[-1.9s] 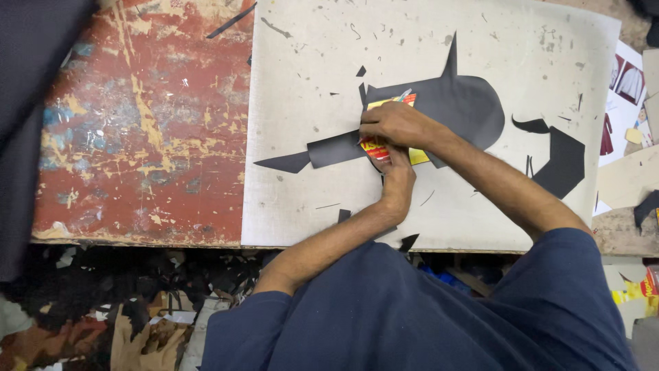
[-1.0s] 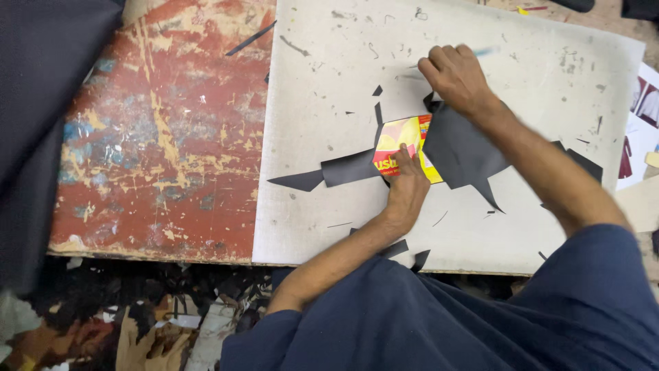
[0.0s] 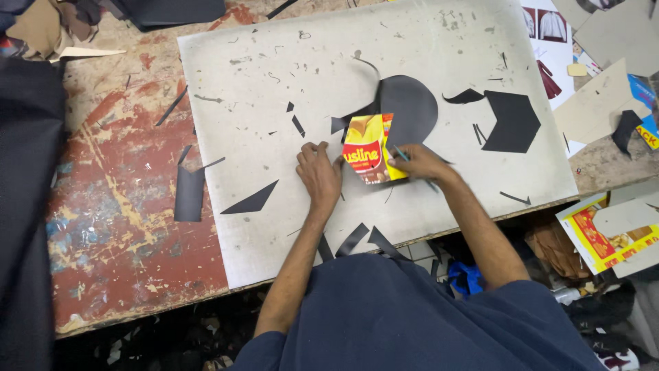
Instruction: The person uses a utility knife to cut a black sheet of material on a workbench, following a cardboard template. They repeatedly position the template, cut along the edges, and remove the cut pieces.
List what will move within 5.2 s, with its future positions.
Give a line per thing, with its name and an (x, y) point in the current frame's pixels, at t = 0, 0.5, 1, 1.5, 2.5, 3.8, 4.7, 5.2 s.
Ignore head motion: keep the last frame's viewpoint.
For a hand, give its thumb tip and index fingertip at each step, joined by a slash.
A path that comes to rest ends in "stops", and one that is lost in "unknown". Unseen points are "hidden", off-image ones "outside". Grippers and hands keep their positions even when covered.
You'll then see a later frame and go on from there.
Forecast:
yellow and red cardboard template: (370, 149) (402, 147) (446, 166) (444, 175) (378, 160) (452, 66) stops
teal utility knife: (409, 161) (431, 178) (478, 196) (483, 182) (424, 155) (357, 181) (371, 166) (400, 132)
large rounded black sheet: (405, 111) (419, 110) (428, 119) (430, 120) (408, 122) (392, 142) (400, 140) (415, 140)
black chevron-shaped cut panel: (383, 182) (395, 179) (443, 187) (419, 159) (364, 204) (368, 219) (359, 225) (489, 174)
left hand: (340, 160)/(324, 144) (374, 161)/(357, 153) (414, 123)/(424, 107) (413, 123)/(414, 109) (338, 185)/(331, 181) (341, 176)/(337, 176) (335, 212)/(324, 209) (464, 158)/(456, 147)
right hand: (391, 161)/(390, 163) (414, 168)/(400, 159) (457, 182)/(452, 186) (467, 183)/(461, 189) (413, 160)/(407, 159) (358, 185)/(352, 173) (367, 177)/(363, 159) (393, 215)/(386, 207)

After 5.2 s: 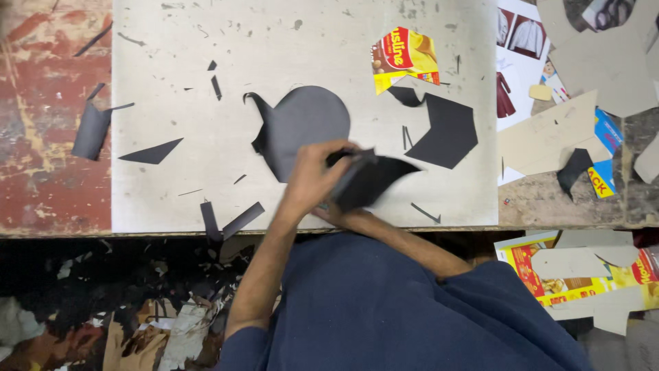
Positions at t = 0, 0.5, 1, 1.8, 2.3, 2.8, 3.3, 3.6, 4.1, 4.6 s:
yellow and red cardboard template: (405, 59) (400, 55) (363, 40) (288, 149) (287, 153) (288, 153) (290, 152) (292, 152) (296, 150) (309, 151)
teal utility knife: (323, 117) (359, 82) (404, 39) (319, 142) (323, 153) (324, 147) (331, 144) (332, 143) (339, 148) (340, 162)
black chevron-shaped cut panel: (369, 178) (442, 144) stops
left hand: (353, 156)/(354, 143) (262, 142)/(241, 121) (250, 151)/(234, 135) (282, 183)/(273, 170) (277, 184)/(270, 171) (279, 183)/(275, 173) (282, 185)/(274, 173) (285, 184)/(275, 172) (285, 165)/(281, 162) (295, 158)/(311, 137)
right hand: (313, 203)/(309, 193) (410, 67)/(438, 64) (405, 43)/(393, 26) (319, 155)/(313, 133) (319, 166)/(314, 138) (322, 163)/(316, 137) (328, 156)/(320, 135) (329, 155)/(321, 135) (347, 158)/(338, 142) (351, 165)/(343, 156)

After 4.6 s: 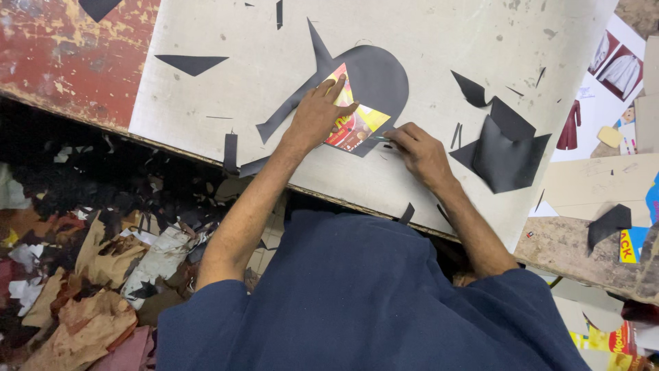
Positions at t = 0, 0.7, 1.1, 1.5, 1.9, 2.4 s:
teal utility knife: (383, 139) (399, 116) (436, 93) (401, 102) (356, 76) (367, 115)
black pointed offcut: hidden hidden (398, 141) (454, 216) hidden hidden
left hand: (334, 120)/(358, 104) (355, 142)/(363, 125) (356, 143)/(364, 125) (347, 140)/(346, 85) (346, 138)/(346, 81) (355, 145)/(349, 83)
right hand: (394, 146)/(388, 134) (376, 140)/(368, 139) (443, 96)/(440, 92) (404, 115)/(407, 107) (355, 76)/(354, 66) (364, 124)/(365, 110)

